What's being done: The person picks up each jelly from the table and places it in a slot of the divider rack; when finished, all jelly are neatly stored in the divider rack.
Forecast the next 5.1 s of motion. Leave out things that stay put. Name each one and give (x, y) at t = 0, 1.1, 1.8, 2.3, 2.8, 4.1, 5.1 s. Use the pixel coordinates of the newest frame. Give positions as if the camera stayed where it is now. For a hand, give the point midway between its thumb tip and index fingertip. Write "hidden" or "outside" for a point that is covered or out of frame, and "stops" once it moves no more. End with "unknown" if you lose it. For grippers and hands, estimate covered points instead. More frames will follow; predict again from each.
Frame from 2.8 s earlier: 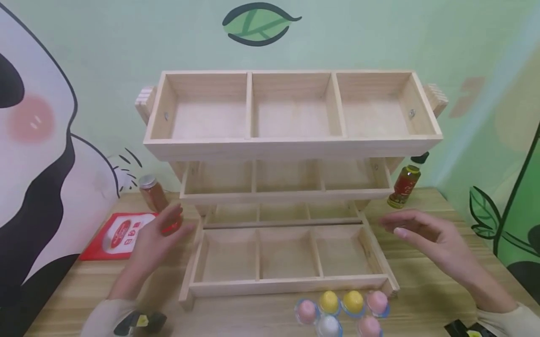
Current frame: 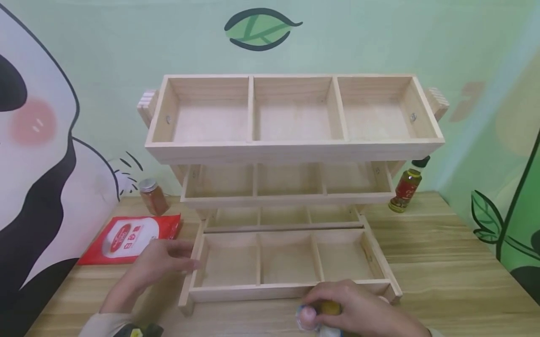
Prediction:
pink jelly cup: (307, 317) (307, 317) (302, 318) (292, 306) (273, 289) (231, 264) (219, 268)
right hand: (300, 305) (298, 306) (295, 304) (287, 294) (270, 274) (228, 251) (217, 256)

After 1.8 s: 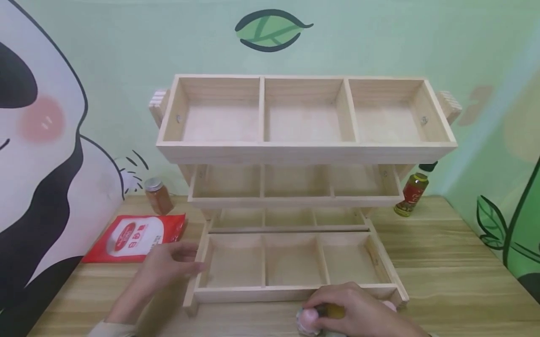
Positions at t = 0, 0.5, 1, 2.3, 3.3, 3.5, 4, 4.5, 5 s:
pink jelly cup: (308, 321) (298, 309) (279, 291) (236, 265) (223, 269) (224, 268) (225, 267) (227, 268) (229, 271)
right hand: (301, 307) (293, 296) (276, 276) (234, 252) (222, 257) (223, 258) (225, 260) (223, 259) (248, 264)

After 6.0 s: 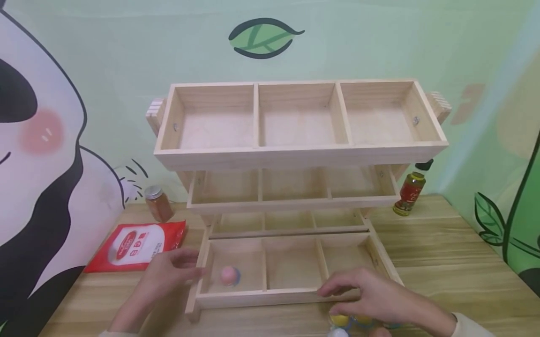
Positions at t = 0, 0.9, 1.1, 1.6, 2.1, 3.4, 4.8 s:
white jelly cup: (338, 333) (338, 333) (338, 333) (332, 334) (313, 325) (257, 277) (247, 277)
right hand: (317, 293) (328, 330) (328, 334) (321, 336) (306, 315) (254, 265) (242, 269)

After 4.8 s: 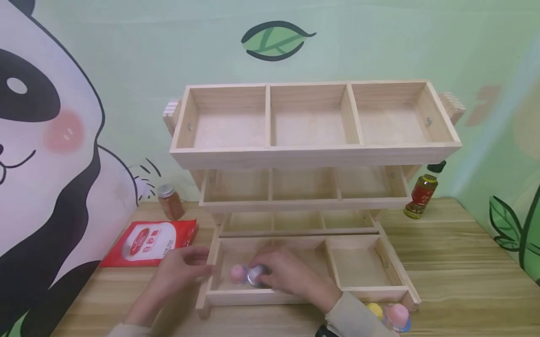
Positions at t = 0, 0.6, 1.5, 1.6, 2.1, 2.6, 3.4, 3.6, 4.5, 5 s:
right hand: (251, 267) (251, 269) (257, 260) (261, 259) (281, 263) (308, 280) (339, 296) (340, 299) (335, 309) (333, 311)

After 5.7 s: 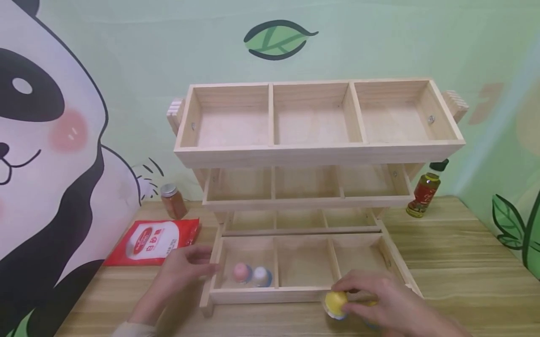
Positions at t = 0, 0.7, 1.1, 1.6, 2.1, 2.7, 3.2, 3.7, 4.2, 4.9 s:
yellow jelly cup: (336, 303) (319, 274) (311, 264) (301, 259) (292, 257) (290, 263) stops
right hand: (328, 292) (312, 262) (305, 252) (295, 246) (287, 247) (284, 250) (285, 252) (285, 251) (285, 247) (300, 254)

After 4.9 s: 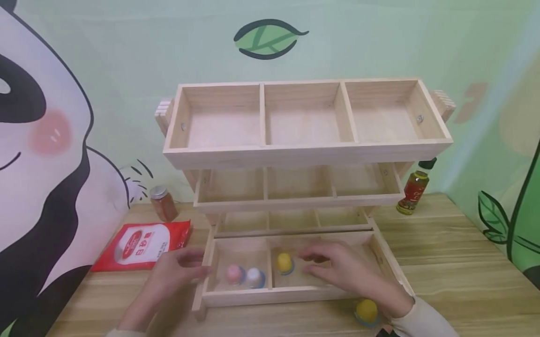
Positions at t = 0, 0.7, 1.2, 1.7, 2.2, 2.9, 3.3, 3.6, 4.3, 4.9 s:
yellow jelly cup: (367, 313) (367, 313) (367, 313) (367, 313) (366, 313) (361, 318) (352, 318) (344, 313) (323, 287) (312, 271)
right hand: (294, 254) (329, 269) (348, 282) (355, 292) (355, 301) (348, 306) (341, 304) (334, 300) (317, 274) (305, 258)

